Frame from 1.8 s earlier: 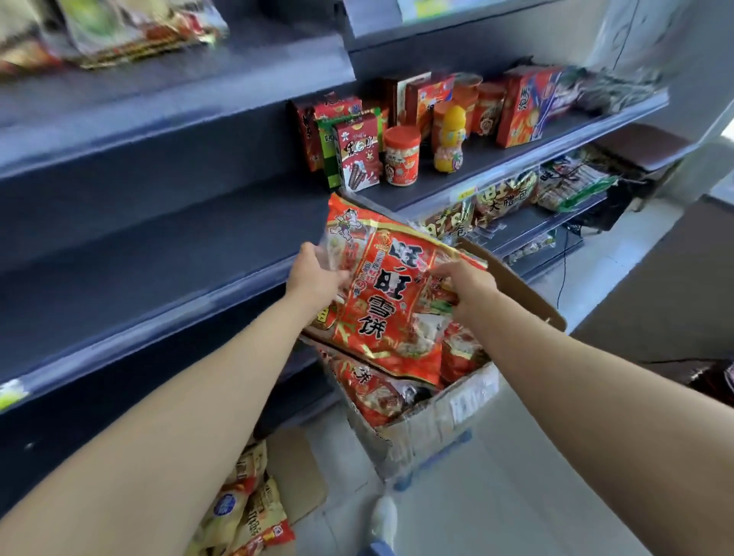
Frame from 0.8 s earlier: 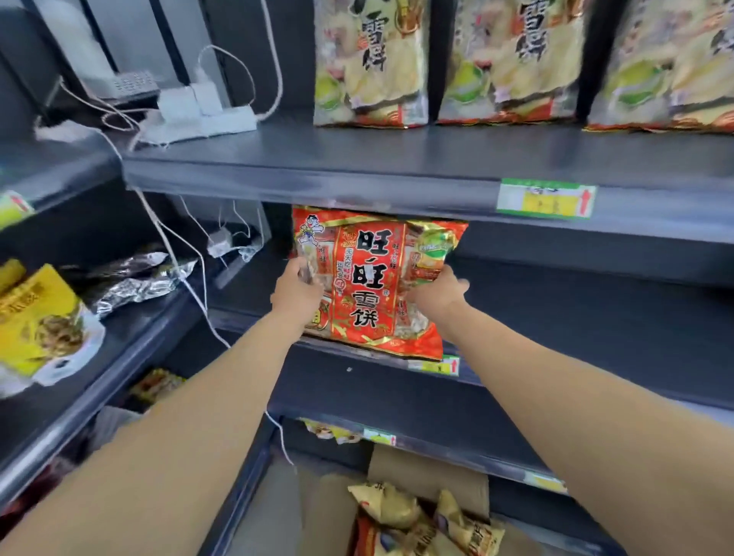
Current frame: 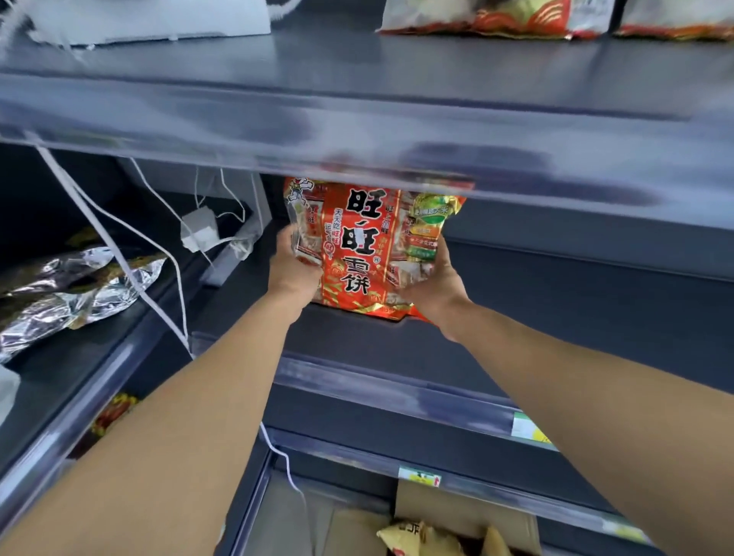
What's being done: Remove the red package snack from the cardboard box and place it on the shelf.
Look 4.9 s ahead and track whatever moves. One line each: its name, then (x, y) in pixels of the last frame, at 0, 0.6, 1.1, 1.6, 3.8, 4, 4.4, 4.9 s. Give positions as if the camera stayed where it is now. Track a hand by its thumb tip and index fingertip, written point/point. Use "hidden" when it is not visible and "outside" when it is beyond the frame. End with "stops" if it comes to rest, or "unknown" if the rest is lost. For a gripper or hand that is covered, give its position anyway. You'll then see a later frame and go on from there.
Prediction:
red rice cracker bag: (365, 243) (362, 244) (348, 243) stops
left hand: (319, 267)/(300, 224) (311, 284)/(299, 258) (679, 439)/(707, 421) unknown
right hand: (395, 288)/(432, 228) (423, 312)/(432, 273) outside/(728, 429) unknown

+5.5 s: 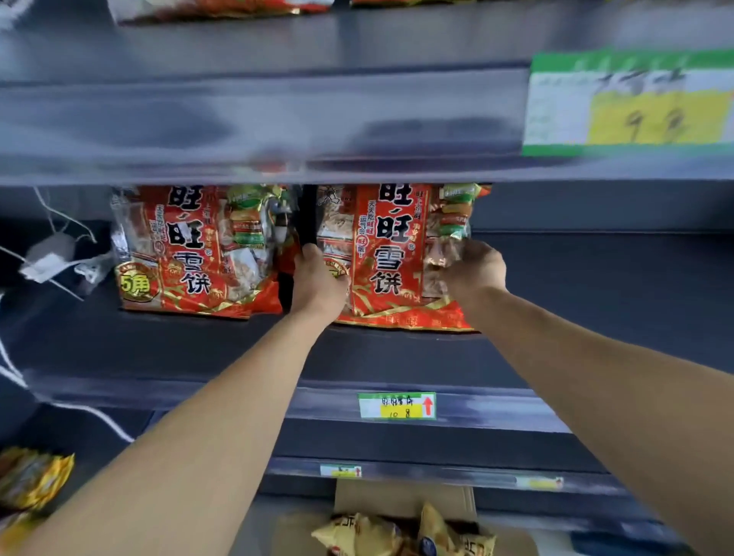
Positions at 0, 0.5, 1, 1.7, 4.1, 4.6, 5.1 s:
red rice cracker bag: (392, 252) (385, 222) (385, 230) (377, 256) stops
left hand: (345, 273)/(317, 249) (324, 242)/(316, 219) (350, 258)/(315, 226) (440, 308)/(434, 286) outside outside outside
right hand: (444, 266)/(443, 249) (452, 239)/(446, 212) (445, 274)/(437, 251) (497, 326)/(490, 292) outside outside outside

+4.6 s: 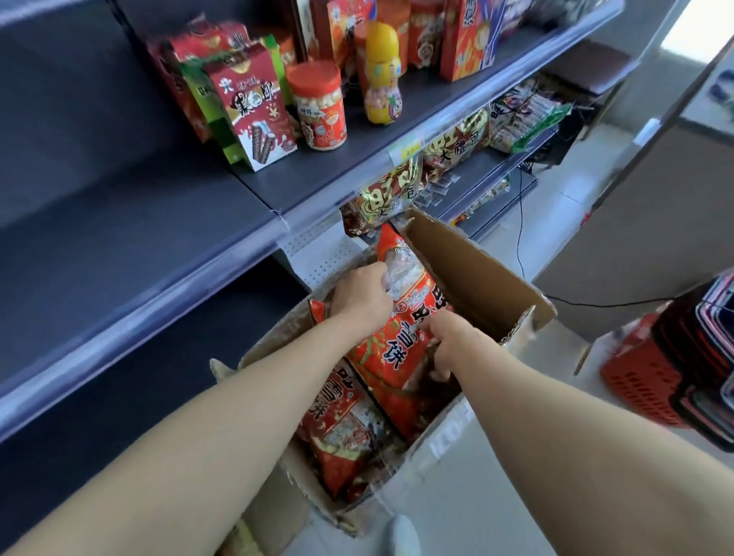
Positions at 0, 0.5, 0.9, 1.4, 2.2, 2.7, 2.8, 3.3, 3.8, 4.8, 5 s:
red rice cracker bag: (396, 332) (124, 350) outside outside outside outside outside outside outside outside outside
left hand: (373, 291)/(379, 291) (14, 309)/outside outside outside outside outside outside outside outside outside outside
right hand: (418, 328)/(418, 322) (185, 349)/(209, 355) outside outside outside outside outside outside outside outside outside

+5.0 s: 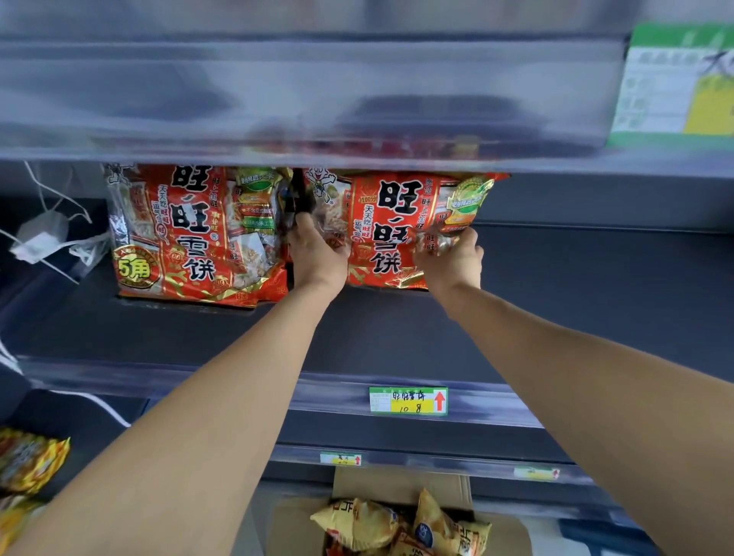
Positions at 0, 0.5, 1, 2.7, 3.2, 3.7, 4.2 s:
left hand: (344, 243)/(305, 211) (346, 240)/(316, 209) (356, 245)/(305, 229) outside outside outside outside
right hand: (417, 244)/(451, 236) (405, 242)/(428, 226) (396, 246)/(431, 236) outside outside outside outside

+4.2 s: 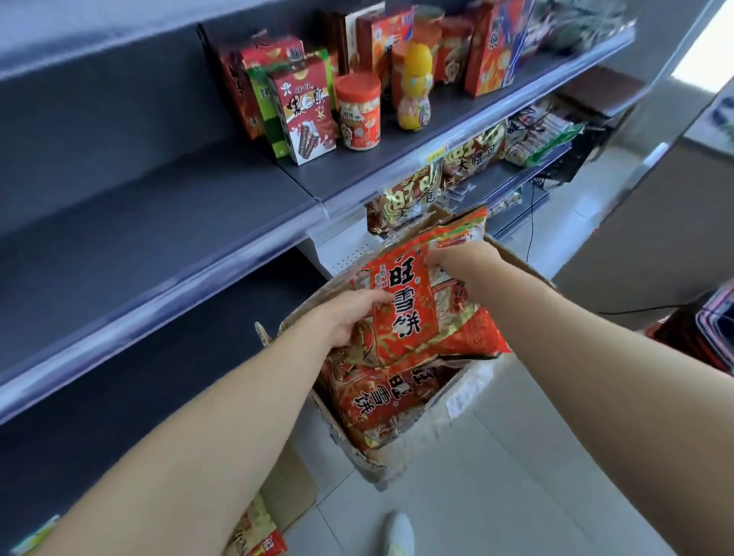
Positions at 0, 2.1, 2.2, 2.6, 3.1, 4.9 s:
red rice cracker bag: (415, 300) hidden outside outside outside hidden

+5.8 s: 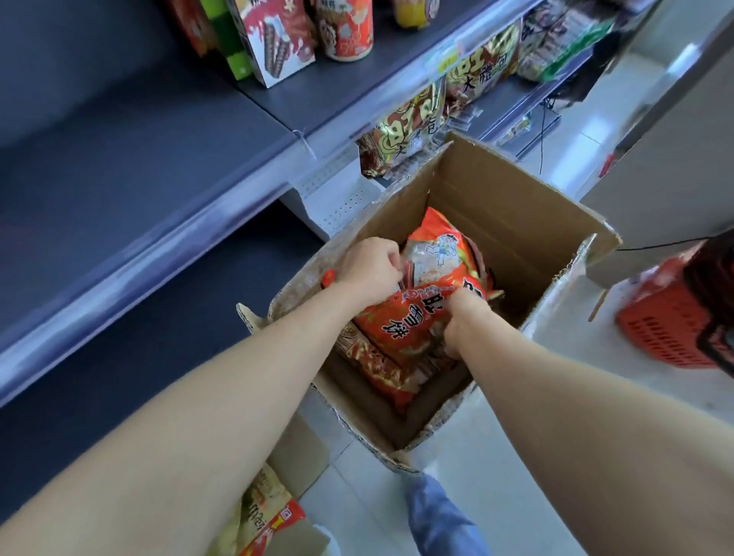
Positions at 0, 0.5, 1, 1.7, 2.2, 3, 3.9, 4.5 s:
red rice cracker bag: (419, 304) (225, 307) outside outside outside outside hidden hidden
left hand: (396, 271)/(396, 275) (166, 249)/(135, 263) outside outside outside outside (407, 280)/(394, 267) (410, 295)/(388, 280)

